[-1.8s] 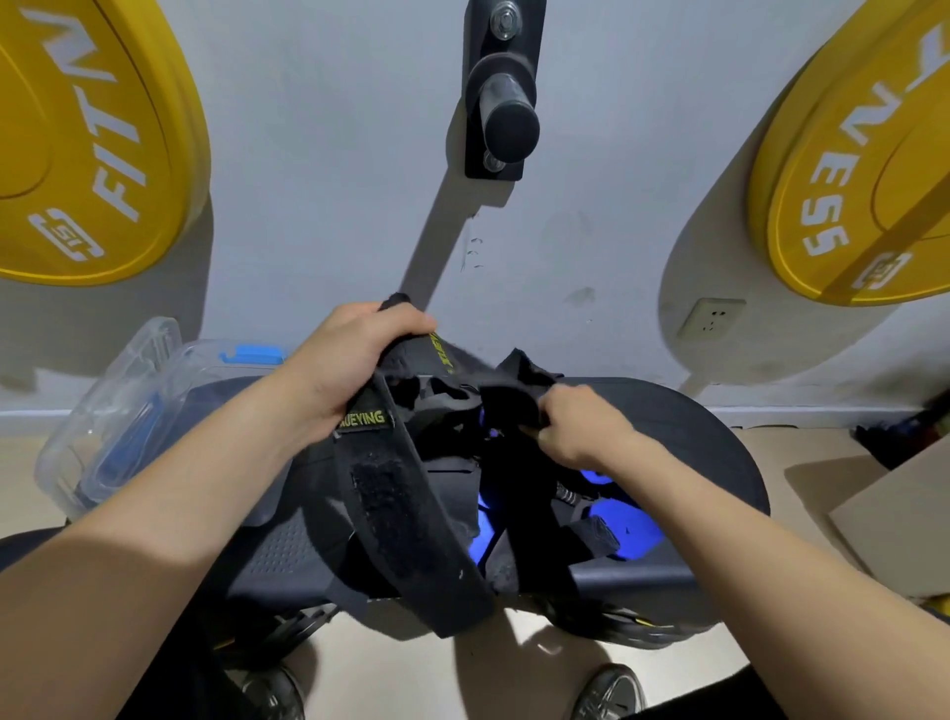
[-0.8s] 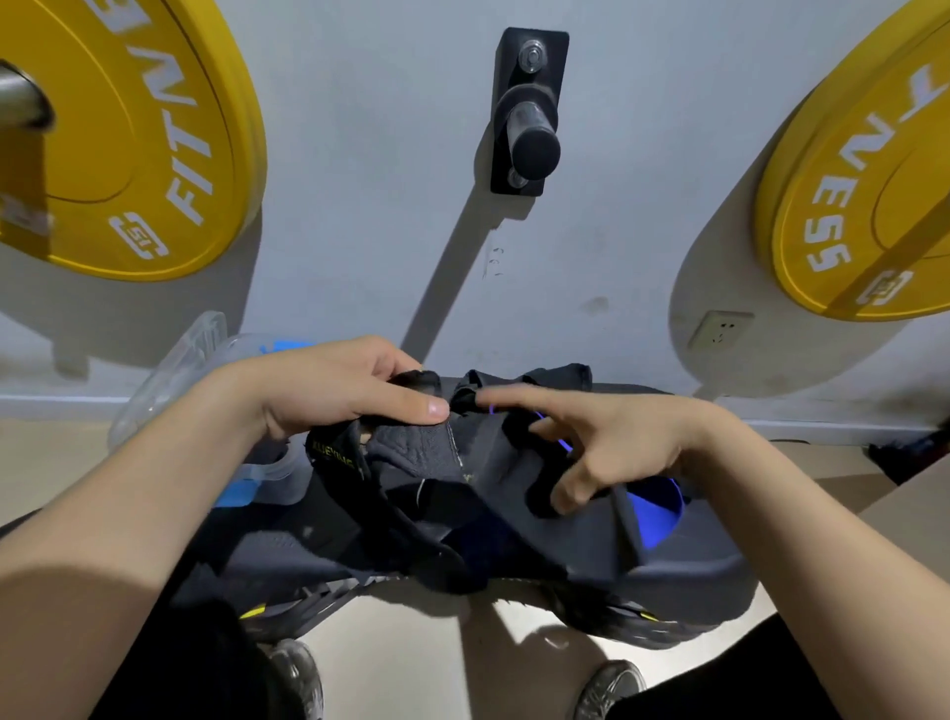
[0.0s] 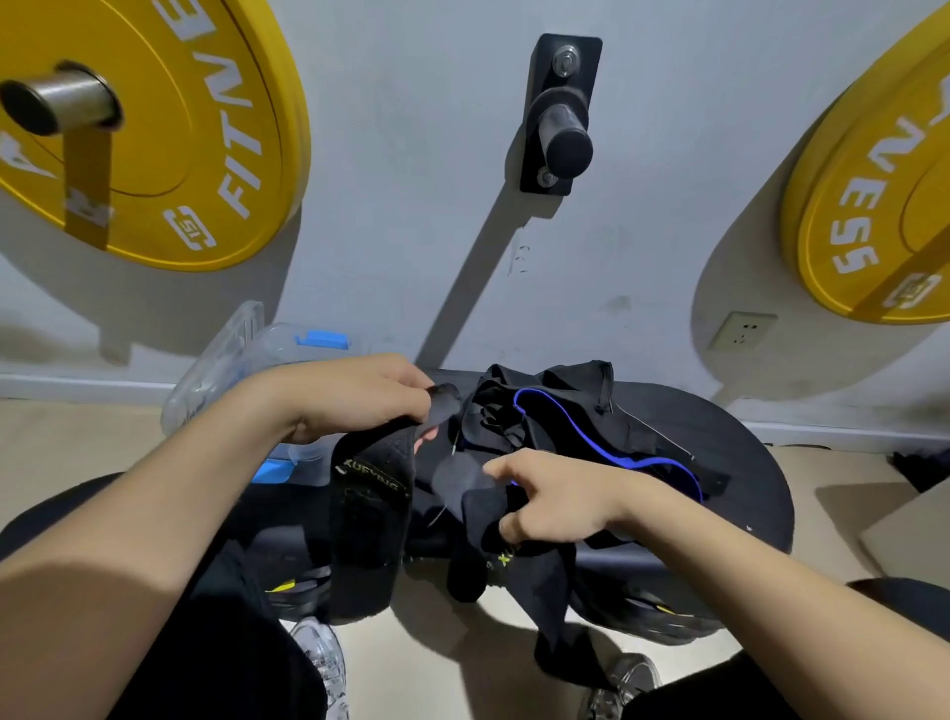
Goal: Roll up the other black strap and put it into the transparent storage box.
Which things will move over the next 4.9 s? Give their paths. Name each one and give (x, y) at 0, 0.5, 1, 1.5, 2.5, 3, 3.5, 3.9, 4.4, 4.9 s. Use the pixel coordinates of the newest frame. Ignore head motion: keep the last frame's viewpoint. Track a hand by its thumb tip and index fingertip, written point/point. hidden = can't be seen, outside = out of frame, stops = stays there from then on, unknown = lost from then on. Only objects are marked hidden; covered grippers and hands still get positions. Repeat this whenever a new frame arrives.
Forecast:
black strap with yellow logo: (445, 497) (433, 443) (439, 445) (479, 440) (488, 392) (488, 397) (482, 409) (531, 371) (575, 286) (527, 406)
left hand: (417, 420)/(420, 449) (424, 312)/(432, 325) (362, 292)/(379, 294) (449, 321)/(461, 382) (465, 307)/(480, 299) (464, 339)/(488, 290) (471, 301)/(488, 301) (458, 348)/(450, 298) (488, 392)/(498, 408) (462, 356)/(471, 346)
right hand: (507, 529)/(499, 520) (489, 424)/(477, 446) (447, 500)/(469, 519) (480, 361)/(465, 370) (525, 316)/(506, 315) (513, 327)/(523, 331) (465, 339)/(470, 370) (552, 306)/(549, 296) (619, 301)/(593, 246) (596, 369)/(612, 375)

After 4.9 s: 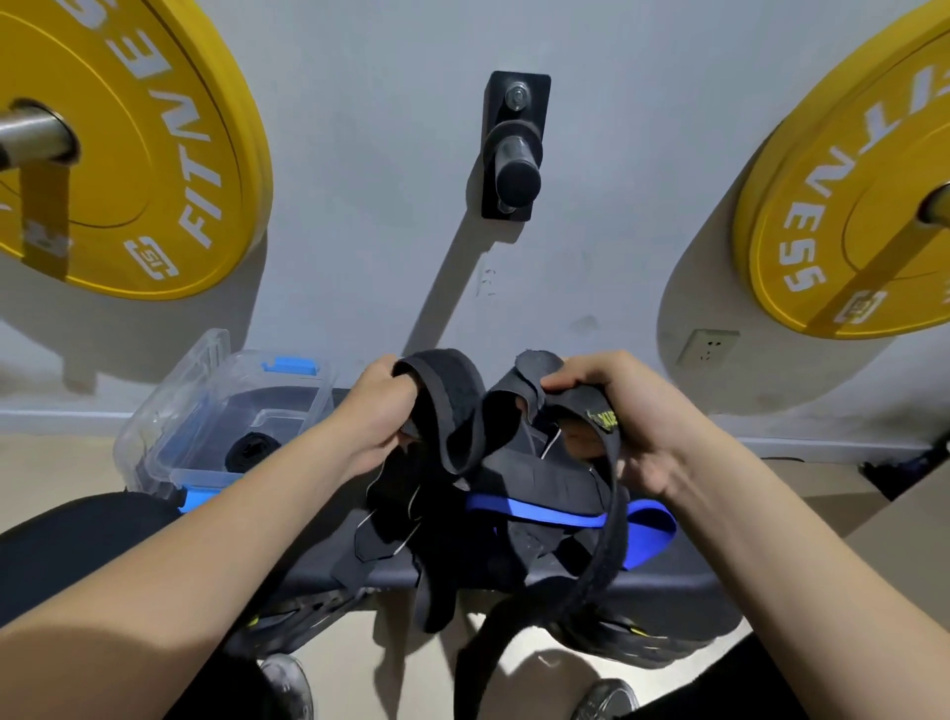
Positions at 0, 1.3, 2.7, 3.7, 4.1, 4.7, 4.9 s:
black strap with yellow logo: (482, 430) (407, 543) (371, 424) (377, 435) (364, 437) stops
left hand: (422, 380)/(433, 370) (398, 483)/(414, 489) (348, 318)/(370, 322) (371, 357)/(359, 354) (356, 368)/(361, 341) (366, 351)/(355, 350) (366, 360)/(348, 360)
right hand: (543, 392)/(554, 400) (412, 459)/(419, 483) (378, 291)/(394, 334) (398, 355)/(407, 357) (383, 354)/(378, 342) (392, 366)/(386, 349) (385, 371)/(384, 353)

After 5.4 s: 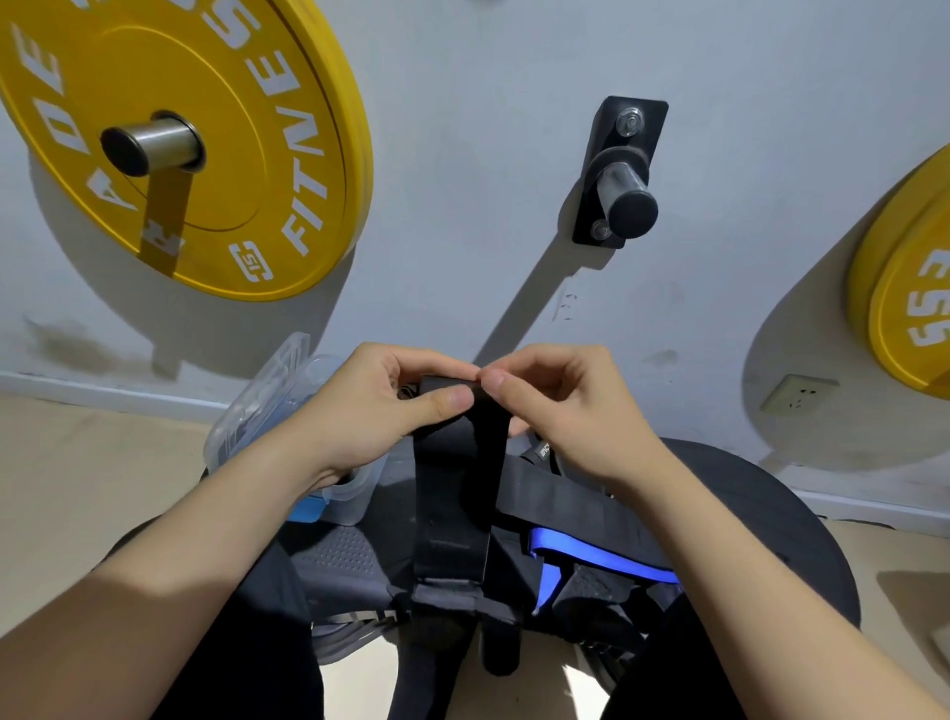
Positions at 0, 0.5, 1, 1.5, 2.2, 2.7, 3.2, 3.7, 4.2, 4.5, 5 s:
black strap with yellow logo: (456, 468) (451, 470) (457, 461) (457, 467) (451, 458) (456, 448) (441, 426) (462, 427) (451, 437) stops
left hand: (467, 393)/(482, 376) (465, 376)/(474, 375) (474, 398)/(471, 359) (467, 400)/(477, 370) (460, 429)/(474, 379) (455, 423)/(474, 372) (438, 365)/(443, 344) (456, 382)/(467, 340) (434, 392)/(469, 351) (461, 369)/(466, 360) (446, 343)/(465, 365)
right hand: (489, 385)/(487, 390) (481, 382)/(488, 403) (486, 376)/(475, 374) (483, 407)/(491, 375) (484, 364)/(476, 405) (474, 380)/(480, 382) (450, 440)/(487, 370) (470, 399)/(502, 374) (478, 376)/(467, 364) (461, 416)/(467, 344) (470, 388)/(466, 369)

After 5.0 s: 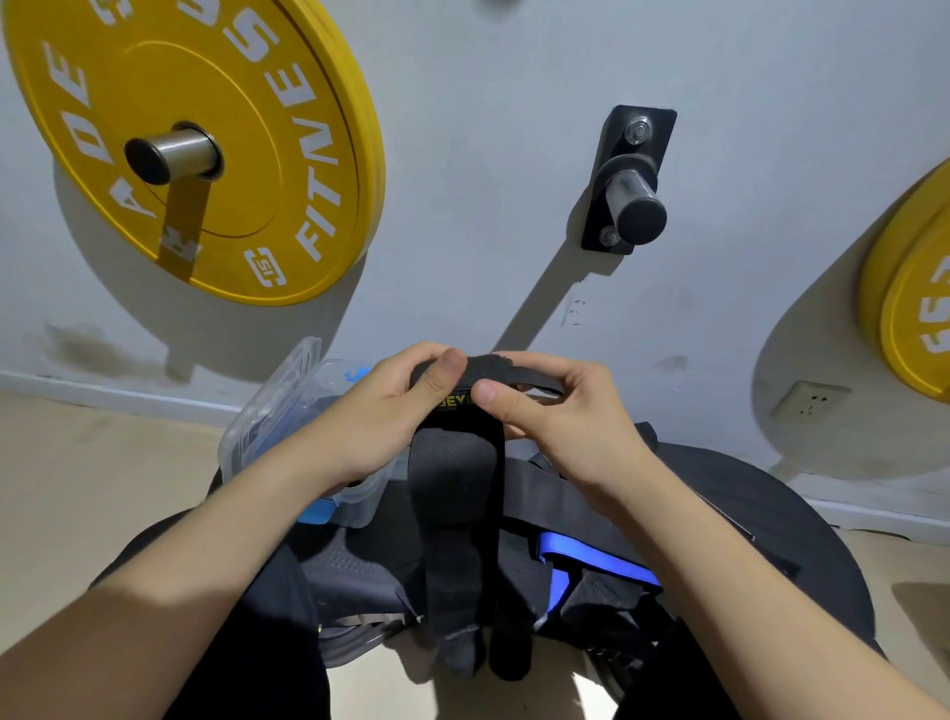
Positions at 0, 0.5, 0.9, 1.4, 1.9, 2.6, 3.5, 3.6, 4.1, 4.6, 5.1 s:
black strap with yellow logo: (457, 438) (456, 438) (464, 422) (480, 445) (480, 431) (481, 423) (506, 386) (501, 397) (493, 364) (496, 376) (482, 384)
left hand: (458, 347)/(476, 368) (463, 359)/(490, 372) (481, 393)/(459, 350) (478, 409)/(479, 369) (461, 392)/(470, 348) (481, 390)/(485, 349) (483, 460)/(500, 381) (481, 463)/(496, 378) (522, 437)/(463, 354) (522, 419)/(493, 312) (492, 371)/(474, 374)
right hand: (481, 391)/(477, 373) (487, 381)/(500, 326) (486, 376)/(478, 376) (487, 383)/(477, 385) (478, 421)/(486, 374) (504, 375)/(476, 394) (524, 359)/(539, 393) (518, 362)/(516, 384) (510, 357)/(498, 354) (509, 346)/(472, 363) (510, 342)/(521, 381)

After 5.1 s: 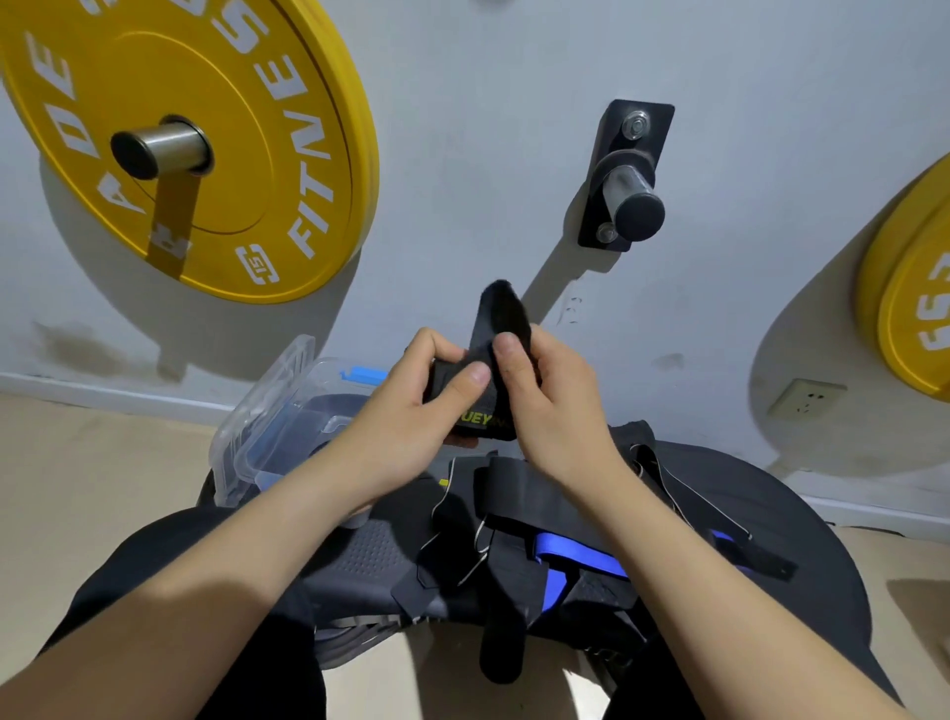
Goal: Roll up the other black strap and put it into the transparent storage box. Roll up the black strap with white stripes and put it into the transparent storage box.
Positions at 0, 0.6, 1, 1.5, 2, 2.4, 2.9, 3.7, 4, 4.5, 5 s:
black strap with yellow logo: (478, 383) (421, 403) (362, 395) (321, 407) (347, 426) (358, 471) (354, 490) (337, 475) (340, 473) stops
black strap with white stripes: (451, 542) (451, 542) (451, 542) (451, 542) (451, 542) (451, 542) (451, 542) (451, 542) (451, 542) (451, 542) (467, 519)
transparent storage box with blue latches: (304, 428) (304, 428) (304, 428) (304, 428) (296, 439) (330, 431) (326, 432) (310, 432) stops
left hand: (487, 370)/(469, 373) (423, 423)/(422, 351) (345, 370)/(353, 370) (275, 525)/(286, 492) (280, 521)/(331, 470) (264, 508)/(317, 467) (298, 484)/(302, 482) (306, 491)/(298, 499) (320, 486)/(327, 495) (503, 546)/(498, 517) (484, 557)/(467, 519)
right hand: (506, 339)/(518, 380) (417, 378)/(388, 401) (365, 376)/(371, 363) (335, 421)/(319, 380) (373, 420)/(345, 423) (361, 472)/(364, 442) (328, 480)/(331, 457) (350, 465)/(345, 471) (402, 434)/(376, 437) (630, 522)/(625, 535) (646, 573)/(628, 573)

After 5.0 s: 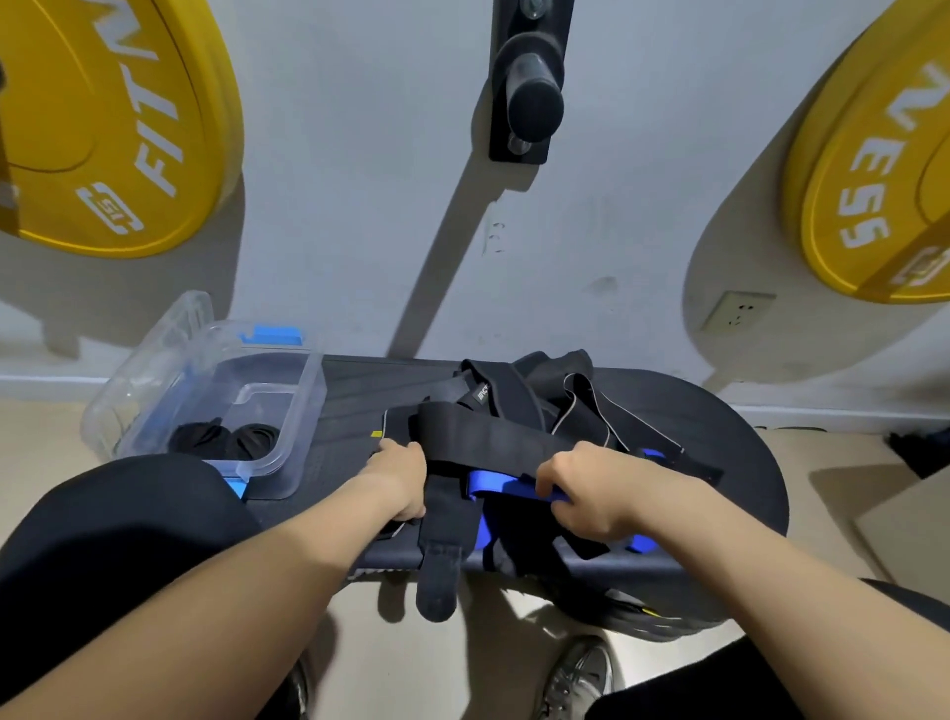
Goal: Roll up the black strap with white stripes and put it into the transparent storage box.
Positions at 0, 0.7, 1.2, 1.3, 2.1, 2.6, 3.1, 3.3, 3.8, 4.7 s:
black strap with white stripes: (401, 468) (389, 415) (444, 392) (442, 400) (458, 529) (415, 482) (416, 485) (412, 470) (374, 509) (402, 505)
black strap with white stripes: (594, 408) (594, 408) (594, 408) (594, 408) (594, 408) (594, 408) (594, 408) (594, 408) (594, 408) (606, 377)
left hand: (418, 504)/(400, 468) (403, 358)/(361, 381) (429, 314)/(437, 343) (461, 352)/(438, 354) (482, 380)/(478, 395) (422, 368)/(440, 373) (448, 373)/(441, 369) (439, 367)/(437, 366) (397, 386)/(413, 383) (455, 408)/(454, 422)
right hand: (571, 500)/(557, 501) (466, 455)/(461, 374) (454, 339)/(444, 396) (475, 325)/(443, 406) (480, 442)/(489, 424) (465, 382)/(484, 368) (459, 391)/(460, 399) (490, 351)/(485, 354) (535, 360)/(533, 354) (609, 332)/(596, 340)

